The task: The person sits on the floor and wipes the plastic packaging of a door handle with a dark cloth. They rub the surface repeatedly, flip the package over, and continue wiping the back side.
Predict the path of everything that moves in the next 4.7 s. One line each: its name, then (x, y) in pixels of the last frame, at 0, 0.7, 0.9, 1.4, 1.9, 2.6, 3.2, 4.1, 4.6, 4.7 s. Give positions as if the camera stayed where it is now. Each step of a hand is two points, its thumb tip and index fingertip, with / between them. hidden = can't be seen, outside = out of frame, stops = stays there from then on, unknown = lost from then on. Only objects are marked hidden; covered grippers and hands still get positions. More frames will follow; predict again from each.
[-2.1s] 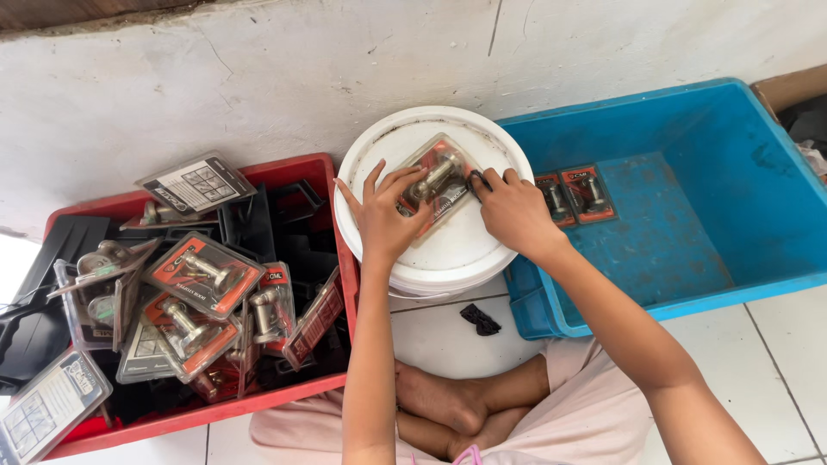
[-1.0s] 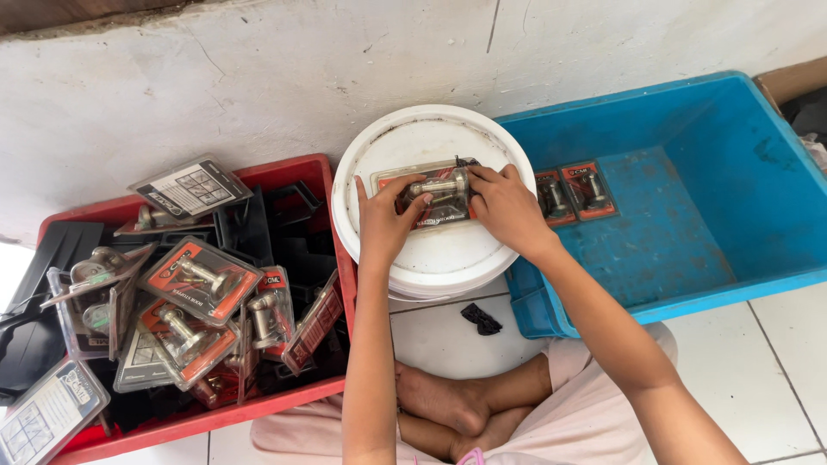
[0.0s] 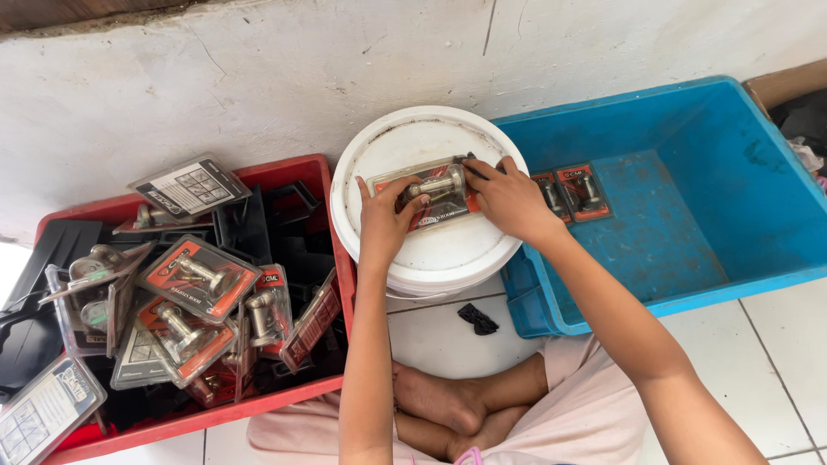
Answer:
dark wiping cloth: (467, 164) (480, 182) (482, 196) (478, 186) (472, 177) (470, 176) (474, 168) (484, 197) (475, 171) (481, 184)
right hand: (483, 191)/(467, 177) (486, 210)/(474, 193) (486, 225)/(478, 209) (476, 192)/(469, 181) (479, 190)/(467, 180) (480, 184)/(467, 174) (484, 186)/(471, 176) (493, 216)/(482, 206) (485, 192)/(473, 182) (485, 204)/(476, 192)

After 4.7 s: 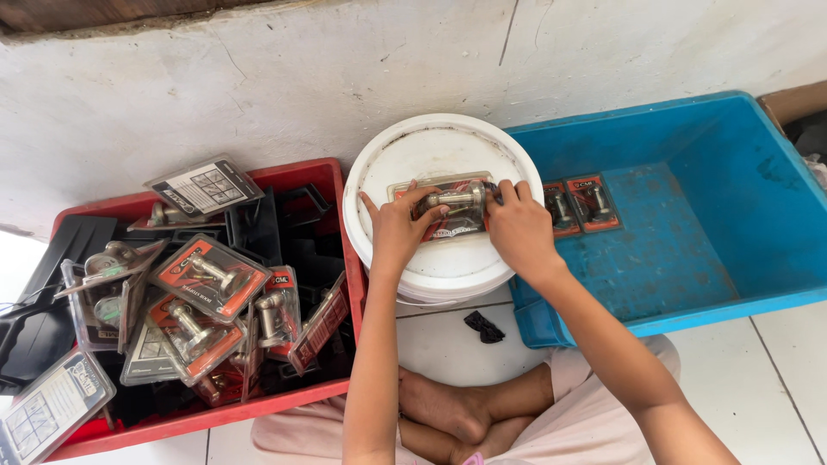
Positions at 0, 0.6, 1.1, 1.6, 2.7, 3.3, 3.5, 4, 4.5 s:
orange door hardware blister pack: (443, 205) (446, 201) (446, 195) (452, 195) (453, 196) (450, 191) (450, 191) (453, 191) (457, 192)
dark wiping cloth: (494, 192) (511, 214) (475, 172) (471, 207) (467, 213) (467, 167) (466, 166) (489, 188) (455, 220)
left hand: (449, 208)/(441, 192) (447, 206)/(434, 192) (458, 215)/(441, 194) (454, 218)/(441, 192) (454, 202)/(441, 192) (458, 206)/(452, 212) (465, 220)/(442, 186) (472, 244)/(416, 170) (464, 244)/(418, 173)
right hand: (497, 213)/(488, 200) (515, 218)/(506, 206) (478, 195)/(466, 177) (480, 227)/(463, 215) (484, 240)/(463, 225) (485, 200)/(473, 193) (484, 199)/(471, 189) (494, 216)/(484, 204) (471, 240)/(457, 226)

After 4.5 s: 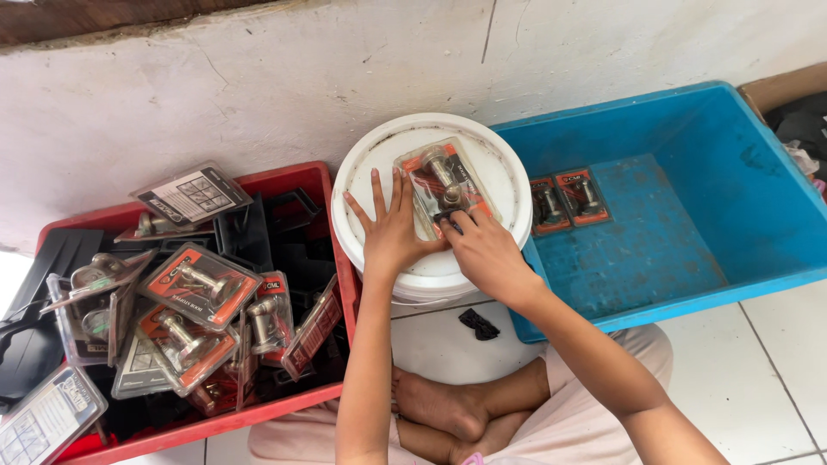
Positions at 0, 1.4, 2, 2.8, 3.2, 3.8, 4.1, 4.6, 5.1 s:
dark wiping cloth: (445, 220) (467, 176) (460, 198) (458, 184) (445, 166) (464, 181) (464, 191) (460, 173) (462, 175)
left hand: (454, 242)/(405, 174) (464, 244)/(406, 171) (468, 241)/(413, 175) stops
right hand: (461, 239)/(446, 225) (478, 196)/(460, 184) (480, 220)/(455, 203) (467, 207)/(448, 197) (458, 180)/(446, 172) (462, 197)/(457, 181) (475, 217)/(468, 213) (469, 201)/(458, 193) (474, 201)/(460, 190)

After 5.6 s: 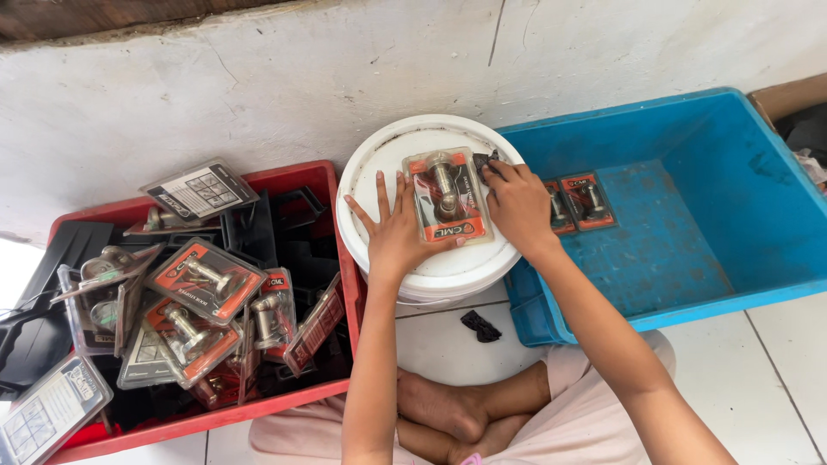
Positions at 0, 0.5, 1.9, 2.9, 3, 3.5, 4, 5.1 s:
orange door hardware blister pack: (446, 198) (438, 202) (418, 199) (428, 204) stops
dark wiping cloth: (485, 164) (498, 172) (498, 172) (479, 171) (482, 167) (436, 162) (450, 188) (448, 188)
left hand: (471, 242)/(411, 179) (460, 246)/(401, 181) (427, 219)/(393, 184) (455, 254)/(412, 165) (459, 252)/(417, 164) (466, 232)/(414, 167) (469, 239)/(415, 169) (467, 255)/(415, 169)
right hand: (492, 189)/(484, 173) (455, 179)/(448, 152) (440, 187)/(446, 191) (478, 191)/(480, 173) (491, 185)/(483, 171) (445, 188)/(435, 177) (470, 225)/(453, 209) (474, 217)/(451, 199)

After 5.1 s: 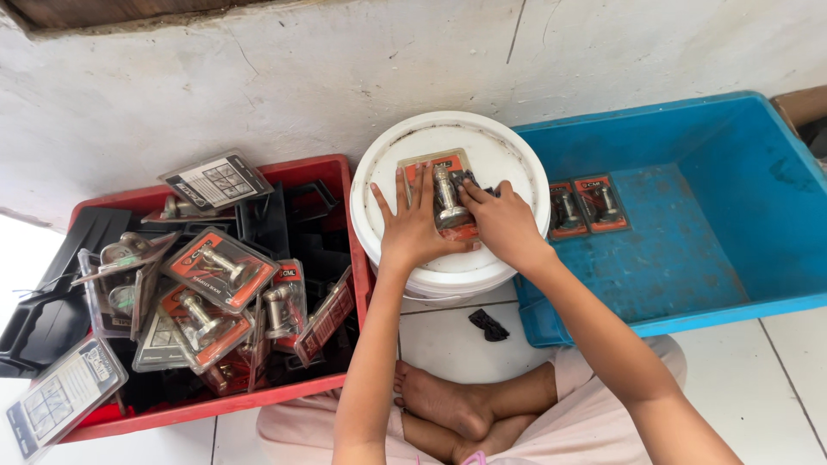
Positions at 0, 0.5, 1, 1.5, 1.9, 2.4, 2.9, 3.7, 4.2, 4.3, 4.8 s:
dark wiping cloth: (465, 182) (466, 177) (459, 164) (471, 200) (480, 221) (471, 204) (454, 182) (468, 185) (458, 162) (462, 171) (477, 204)
right hand: (487, 214)/(465, 195) (487, 202)/(465, 188) (479, 190)/(459, 175) (492, 225)/(470, 213) (481, 213)/(461, 204) (471, 215)/(454, 196) (470, 212)/(448, 194) (483, 213)/(466, 199) (479, 189)/(459, 174) (480, 195)/(461, 181) (495, 232)/(477, 214)

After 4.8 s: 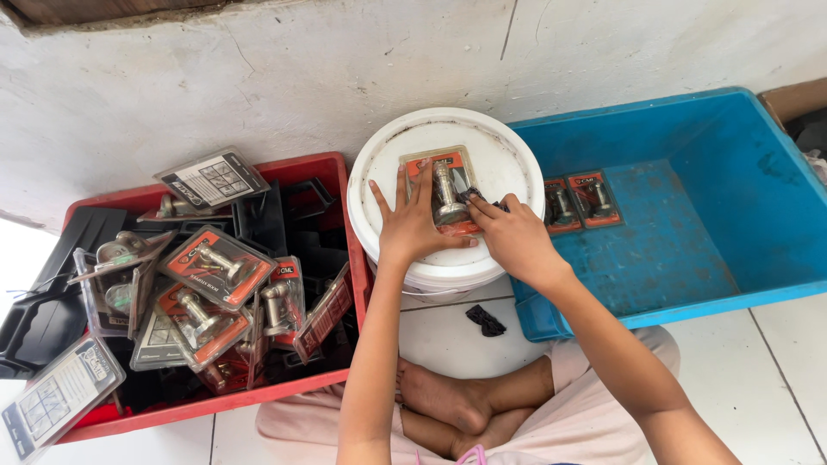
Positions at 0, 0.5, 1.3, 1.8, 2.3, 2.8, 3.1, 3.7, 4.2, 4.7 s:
dark wiping cloth: (473, 199) (473, 197) (466, 171) (464, 180) (453, 153) (462, 173) (464, 180) (453, 153) (470, 191) (462, 169)
right hand: (491, 227)/(473, 209) (489, 226)/(471, 208) (487, 199)/(462, 182) (486, 213)/(466, 200) (477, 181)/(454, 163) (481, 205)/(464, 184) (484, 214)/(468, 197) (474, 186)/(453, 163) (491, 223)/(468, 203) (481, 197)/(459, 179)

